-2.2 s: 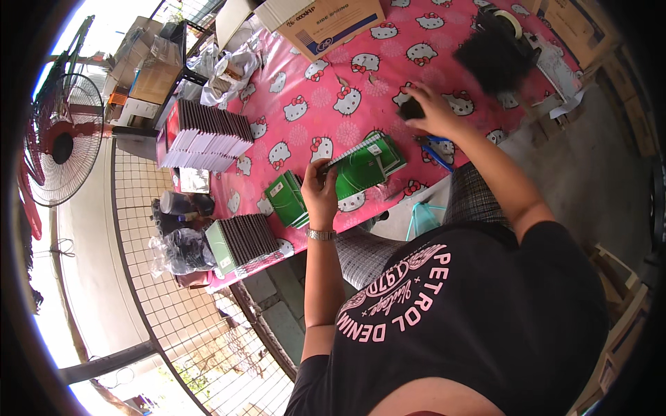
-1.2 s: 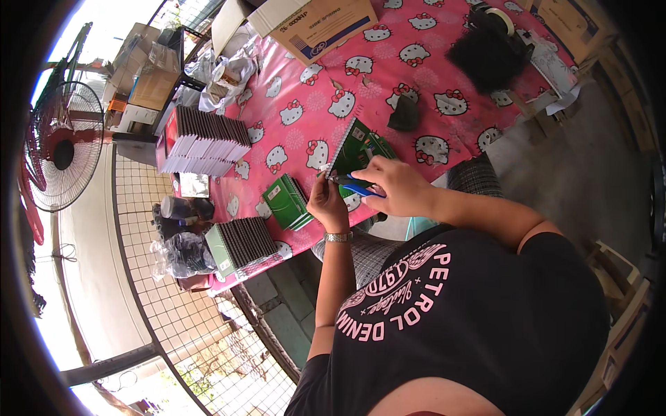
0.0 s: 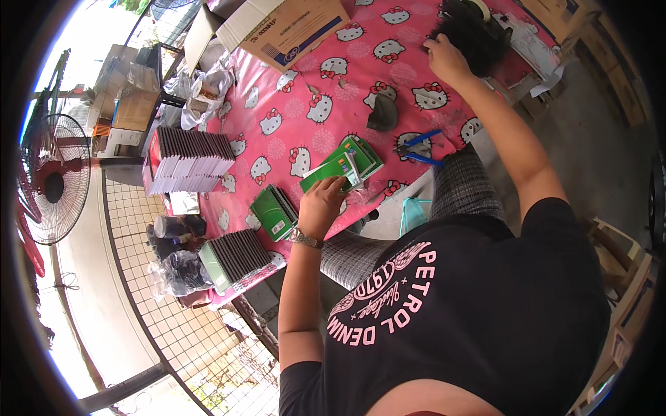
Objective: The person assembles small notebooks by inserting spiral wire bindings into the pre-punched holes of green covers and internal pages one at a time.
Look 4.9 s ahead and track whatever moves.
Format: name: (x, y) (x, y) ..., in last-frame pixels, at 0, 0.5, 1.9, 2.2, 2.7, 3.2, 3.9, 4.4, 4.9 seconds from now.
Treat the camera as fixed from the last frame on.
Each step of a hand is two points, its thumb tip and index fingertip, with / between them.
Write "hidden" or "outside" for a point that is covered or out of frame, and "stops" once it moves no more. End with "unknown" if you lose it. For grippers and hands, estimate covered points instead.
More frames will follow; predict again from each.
dark rubber pad: (382, 113) (382, 113) (382, 113) (382, 113) (382, 113) (339, 142) (326, 159) (310, 155) (315, 166)
small green notebook: (329, 173) (326, 179) (328, 174) (327, 177) (320, 174) (324, 177) (320, 183) stops
black spiral wire: (430, 44) (369, 113) (339, 168) (340, 168) (344, 172) (338, 171) (330, 170) (319, 168) (334, 169)
left hand: (345, 195)/(344, 177) (344, 192)/(344, 177) (338, 173)/(326, 156) (339, 171)/(328, 156) (344, 179)/(336, 168) (339, 187)/(325, 180) (336, 173)/(318, 167) (317, 178)/(302, 173) (326, 175)/(313, 170)
right hand: (428, 52)/(425, 47) (378, 118)/(373, 110) (355, 167)/(342, 167) (349, 166)/(340, 162) (350, 176)/(346, 165) (357, 151)/(346, 143) (342, 160)/(323, 160) (326, 161)/(309, 161) (332, 161)/(312, 162)

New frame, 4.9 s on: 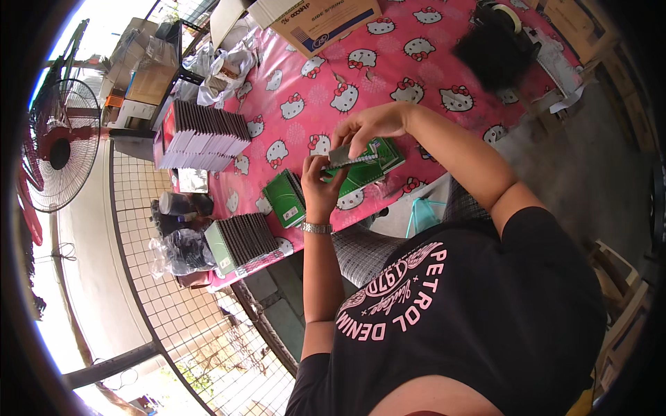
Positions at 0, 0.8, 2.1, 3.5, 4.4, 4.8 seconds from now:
blue-handled pliers: hidden (428, 151) (435, 139) (446, 139) stops
dark rubber pad: (341, 155) (400, 100) (400, 100) (400, 100) (400, 100) (378, 110)
small green notebook: (354, 172) (352, 161) (279, 203) (285, 201) stops
small green notebook: hidden hidden (348, 172) (366, 159) (366, 160) (361, 162)
black spiral wire: (355, 161) (344, 147) hidden hidden hidden hidden
black spiral wire: hidden hidden hidden (377, 148) (365, 156) (352, 162)
left hand: (346, 167)/(333, 161) (328, 163)/(323, 159) (278, 225)/(272, 227) (369, 152)/(357, 152) (361, 163)/(358, 152) (355, 164)/(343, 157)
right hand: (356, 152)/(335, 152) (429, 157)/(428, 133) (422, 138)/(422, 125) (377, 153)/(372, 146) (369, 150)/(367, 140) (382, 127)/(374, 115)

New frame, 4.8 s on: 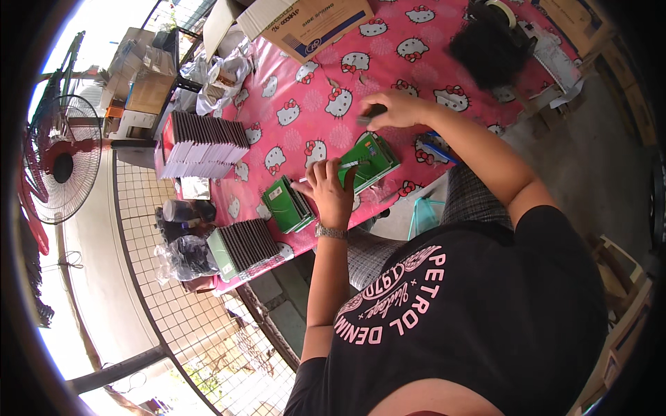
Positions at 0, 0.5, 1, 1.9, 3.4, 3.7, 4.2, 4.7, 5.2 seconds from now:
dark rubber pad: (373, 113) (357, 149) (344, 147) (393, 101) stops
small green notebook: (356, 166) (354, 172) (354, 173) (354, 170) (294, 203) (284, 202) stops
small green notebook: hidden hidden hidden hidden (360, 166) (354, 164) (364, 161) (368, 162) (373, 163)
black spiral wire: hidden hidden hidden hidden hidden (454, 49) (419, 88) (367, 150) (367, 148)
left hand: (351, 167)/(339, 161) (342, 173)/(329, 165) (341, 173)/(330, 165) (328, 169)/(322, 164) (294, 175)/(284, 165) (375, 181)/(371, 170) (357, 156)/(352, 148) (361, 156)/(355, 150) (367, 155)/(360, 141)
right hand: (377, 130)/(369, 117) (364, 153)/(350, 150) (350, 159)/(335, 156) (403, 123)/(402, 82) (457, 68)/(459, 55) (458, 59)/(458, 56) (397, 104)/(386, 98) (379, 145)/(366, 141) (371, 148)/(364, 133)

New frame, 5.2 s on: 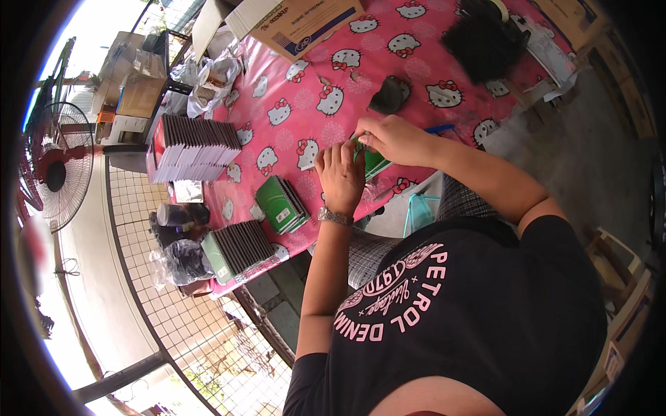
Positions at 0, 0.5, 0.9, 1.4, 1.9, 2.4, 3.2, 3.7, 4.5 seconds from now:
blue-handled pliers: (439, 130) (439, 130) (439, 130) (439, 130) (439, 130) (439, 130) (340, 182) (420, 142) (423, 142)
dark rubber pad: (388, 96) (376, 107) (361, 142) (341, 139) (335, 150) (395, 91) (398, 87) stops
small green notebook: (366, 161) (358, 160) (355, 165) (350, 169) (351, 168) (355, 160) (345, 146) (272, 205) (274, 203)
black spiral wire: (359, 147) (356, 153) (354, 157) (347, 159) (352, 159) (346, 141) (334, 140) hidden hidden
left hand: (359, 154)/(352, 139) (355, 156)/(345, 147) (360, 161)/(343, 154) (340, 166)/(324, 160) (342, 165)/(327, 154) (328, 158)/(321, 152) (324, 172)/(319, 160) (267, 224)/(259, 223) (347, 168)/(347, 153)
right hand: (363, 147)/(356, 131) (380, 120)/(372, 101) (379, 147)/(356, 147) (358, 149)/(336, 147) (350, 151)/(324, 152) (397, 102)/(389, 79) (351, 193)/(339, 169) (421, 128)/(421, 113) (438, 51)/(436, 48)

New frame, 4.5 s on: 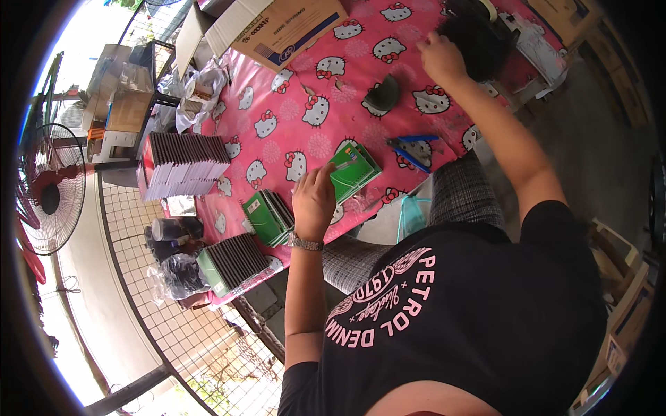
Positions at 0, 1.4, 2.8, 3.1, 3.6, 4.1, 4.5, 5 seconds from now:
blue-handled pliers: (410, 149) (410, 149) (410, 149) (406, 153) (399, 159) (328, 201) (335, 220) (414, 154)
dark rubber pad: (383, 95) (389, 88) (325, 165) (321, 172) (376, 106) stops
small green notebook: (343, 174) (348, 167) (341, 185) (343, 184) (332, 164) (333, 157) (327, 167) (267, 227)
black spiral wire: (424, 44) hidden (346, 179) (349, 176) (326, 150) (324, 149) (321, 157) hidden
left hand: (333, 182)/(333, 167) (343, 173)/(336, 164) (333, 183)/(321, 173) (331, 183)/(317, 175) (313, 178)/(309, 172) (313, 181)/(308, 173) (308, 187)/(303, 179) (262, 192)/(259, 186)
right hand: (422, 54)/(420, 51) (353, 114)/(354, 93) (330, 176)/(326, 170) (328, 174)/(327, 169) (405, 170)/(402, 143) (346, 200)/(329, 178) (344, 209)/(331, 183) (413, 85)/(414, 76)

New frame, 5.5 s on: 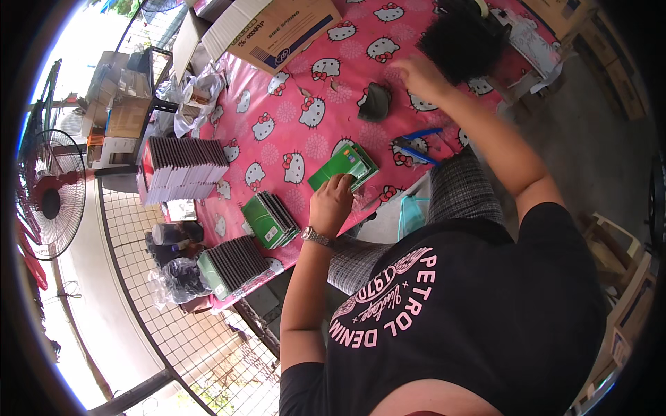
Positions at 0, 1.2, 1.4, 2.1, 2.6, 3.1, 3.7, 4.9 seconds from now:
blue-handled pliers: (414, 146) (414, 146) (414, 146) (414, 146) hidden hidden (402, 152) (395, 151)
dark rubber pad: (375, 102) (375, 102) (375, 102) (343, 168) (332, 150) (321, 169) (372, 100) (372, 100)
small green notebook: (337, 168) (341, 166) (337, 168) (337, 179) (339, 183) (339, 185) (333, 166) (259, 220)
black spiral wire: (393, 66) (348, 167) (346, 172) (340, 175) (337, 176) (337, 178) (317, 153) hidden
left hand: (348, 191)/(349, 178) (343, 178)/(339, 166) (344, 179)/(338, 168) (343, 185)/(328, 175) (326, 185)/(312, 178) (326, 183)/(313, 175) (307, 181)/(301, 176) (256, 235)/(250, 237)
right hand: (395, 75)/(390, 70) (356, 176)/(346, 160) (351, 179)/(344, 161) (351, 175)/(336, 169) (336, 175)/(320, 170) (335, 180)/(321, 175) (407, 156)/(405, 126) (393, 131)/(395, 118)

